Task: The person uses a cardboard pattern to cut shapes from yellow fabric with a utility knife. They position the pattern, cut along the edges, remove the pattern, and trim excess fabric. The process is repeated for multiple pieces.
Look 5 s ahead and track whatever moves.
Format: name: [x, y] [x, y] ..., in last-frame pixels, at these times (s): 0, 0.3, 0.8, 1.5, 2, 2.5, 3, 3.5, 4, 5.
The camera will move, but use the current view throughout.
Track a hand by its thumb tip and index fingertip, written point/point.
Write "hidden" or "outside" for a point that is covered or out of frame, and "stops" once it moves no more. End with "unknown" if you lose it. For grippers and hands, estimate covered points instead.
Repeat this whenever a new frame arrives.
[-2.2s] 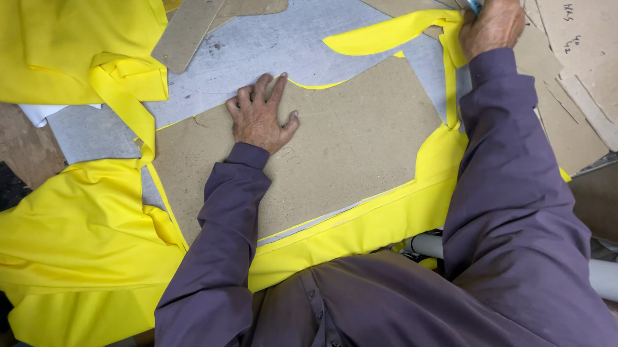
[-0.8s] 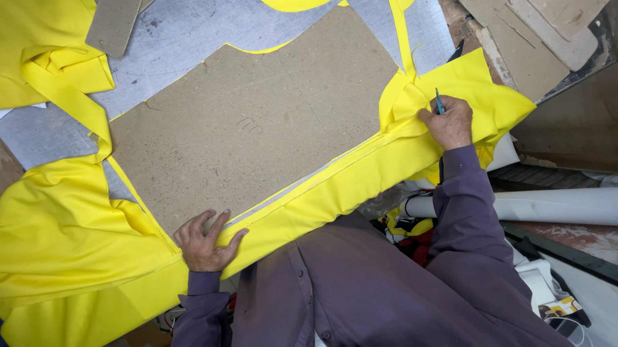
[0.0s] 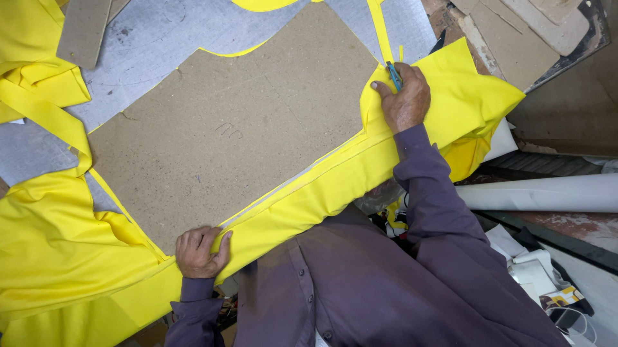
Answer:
large cardboard pattern: [235, 127] [235, 127] [235, 127] [235, 127] [235, 127] [235, 127] [235, 127] [235, 127] [235, 127] [247, 123]
blue utility knife: [394, 76] [390, 74] [386, 70] [402, 47] [414, 28] [408, 27] [384, 119] [363, 131] [392, 149] [424, 67]
large yellow fabric remnant: [295, 204] [295, 204] [293, 206] [330, 199] [337, 204] [304, 207] stops
left hand: [227, 232]/[220, 229] [227, 232]/[220, 229] [227, 231]/[220, 229] [373, 148]/[372, 113] [377, 152]/[372, 119] [376, 153]/[370, 120] [343, 127]/[368, 68] [343, 128]/[379, 74] [345, 126]/[378, 66] [214, 227]/[154, 211]
right hand: [375, 85]/[394, 70] [381, 82]/[392, 70] [388, 79]/[395, 72] [399, 74]/[379, 74] [390, 81]/[374, 82] [392, 79]/[373, 80] [377, 103]/[379, 92] [365, 105]/[370, 94] [376, 128]/[371, 116] [313, 170]/[312, 143]

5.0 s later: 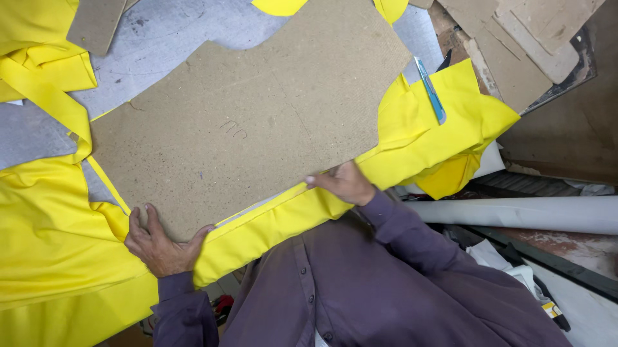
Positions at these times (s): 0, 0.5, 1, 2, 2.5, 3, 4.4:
large cardboard pattern: [253, 125] [444, 34] [541, 51] hidden hidden hidden hidden
yellow fabric garment panel: hidden [239, 135] [248, 131] [277, 92] [266, 103] [271, 107] [263, 120]
left hand: [209, 227]/[149, 206] [202, 224]/[145, 209] [178, 213]/[126, 209] [192, 221]/[140, 206] [155, 230]/[153, 225] [173, 225]/[163, 225] [176, 188]/[204, 177]
right hand: [314, 176]/[315, 150] [523, 55]/[521, 54] [402, 96]/[407, 77] [395, 14]/[385, 1] [347, 39]/[343, 33] [362, 52]/[363, 45] [282, 129]/[302, 79]

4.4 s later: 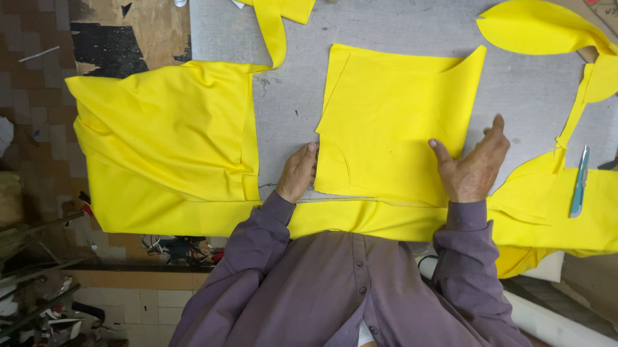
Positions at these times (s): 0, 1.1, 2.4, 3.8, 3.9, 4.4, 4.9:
blue utility knife: [579, 183] [579, 183] hidden [315, 163] [320, 173] [243, 67] [277, 101]
yellow fabric garment panel: [396, 125] outside hidden hidden hidden hidden hidden
large yellow fabric remnant: [352, 216] [352, 216] [344, 217] [318, 223] [317, 222] [342, 221] [342, 221]
left hand: [311, 145]/[326, 147] [231, 8]/outside [247, 208]/[235, 186] [291, 175]/[292, 166] [292, 173]/[290, 164] [248, 100]/[221, 66] [252, 92]/[237, 65]
right hand: [430, 145]/[493, 114] [412, 144]/[413, 135] unknown

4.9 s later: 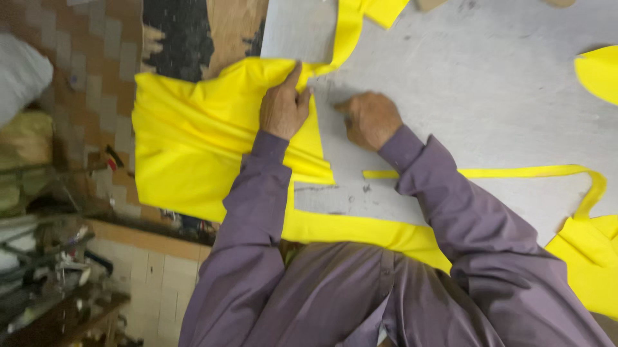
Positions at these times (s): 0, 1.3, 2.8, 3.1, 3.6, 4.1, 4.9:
blue utility knife: [338, 105] [576, 186] outside [590, 218] [547, 198] [564, 219] [591, 196]
leaf-shaped yellow fabric piece: [599, 73] [599, 73] outside [463, 197] [421, 174] [426, 158] [427, 157]
thin yellow fabric strip: [502, 173] [484, 197] hidden hidden hidden hidden hidden
left hand: [310, 89]/[300, 59] [423, 189]/[438, 171] outside [521, 196]/[540, 196] [393, 156]/[395, 146] [401, 136]/[395, 120] [393, 135]/[388, 117]
right hand: [351, 130]/[335, 111] [533, 176]/[542, 167] [562, 284]/[590, 274] [516, 218]/[568, 185] [519, 197]/[525, 182] [561, 227]/[555, 209] [575, 201]/[573, 191]

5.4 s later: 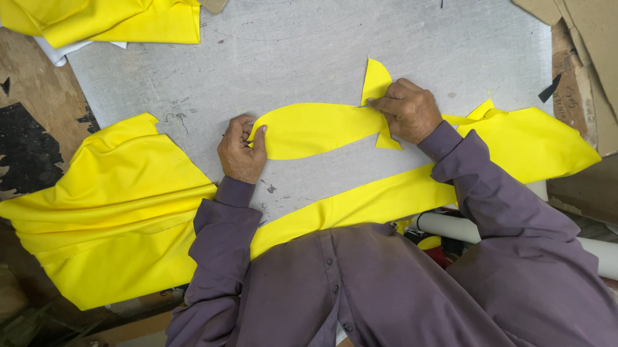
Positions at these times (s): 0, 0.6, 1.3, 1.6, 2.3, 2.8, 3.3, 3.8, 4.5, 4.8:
blue utility knife: [369, 104] [403, 123] [316, 155] [352, 145] [445, 117] [362, 131] [345, 133] [424, 117] [422, 166] [392, 181]
leaf-shaped yellow fabric piece: [314, 129] [316, 130] [346, 130] [348, 130] [355, 134] [322, 154] [349, 142] [349, 142] [372, 146] [372, 155]
left hand: [262, 127]/[252, 119] [260, 131]/[254, 122] [284, 148]/[275, 141] [287, 148]/[283, 140] [304, 141]/[295, 139] [295, 175]/[286, 177] [311, 181]/[299, 161] [320, 179]/[320, 155] [368, 150]/[362, 143] [371, 133]/[361, 122]
right hand: [382, 109]/[371, 102] [383, 127]/[407, 97] [318, 165]/[316, 147] [294, 154]/[293, 137] [418, 119]/[442, 99] [374, 136]/[359, 125] [321, 149]/[307, 141] [425, 132]/[424, 117] [422, 175]/[419, 159] [372, 182]/[380, 157]

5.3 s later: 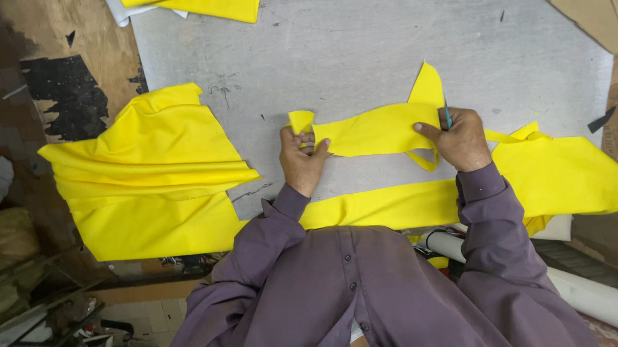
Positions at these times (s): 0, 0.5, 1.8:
blue utility knife: [447, 116] [348, 138] [393, 101]
leaf-shaped yellow fabric piece: [377, 131] [358, 135] [368, 142]
left hand: [327, 138]/[301, 125] [333, 154]/[314, 118] [328, 144]/[298, 118]
right hand: [418, 126]/[423, 123] [359, 139]/[351, 133] [392, 103]/[391, 90]

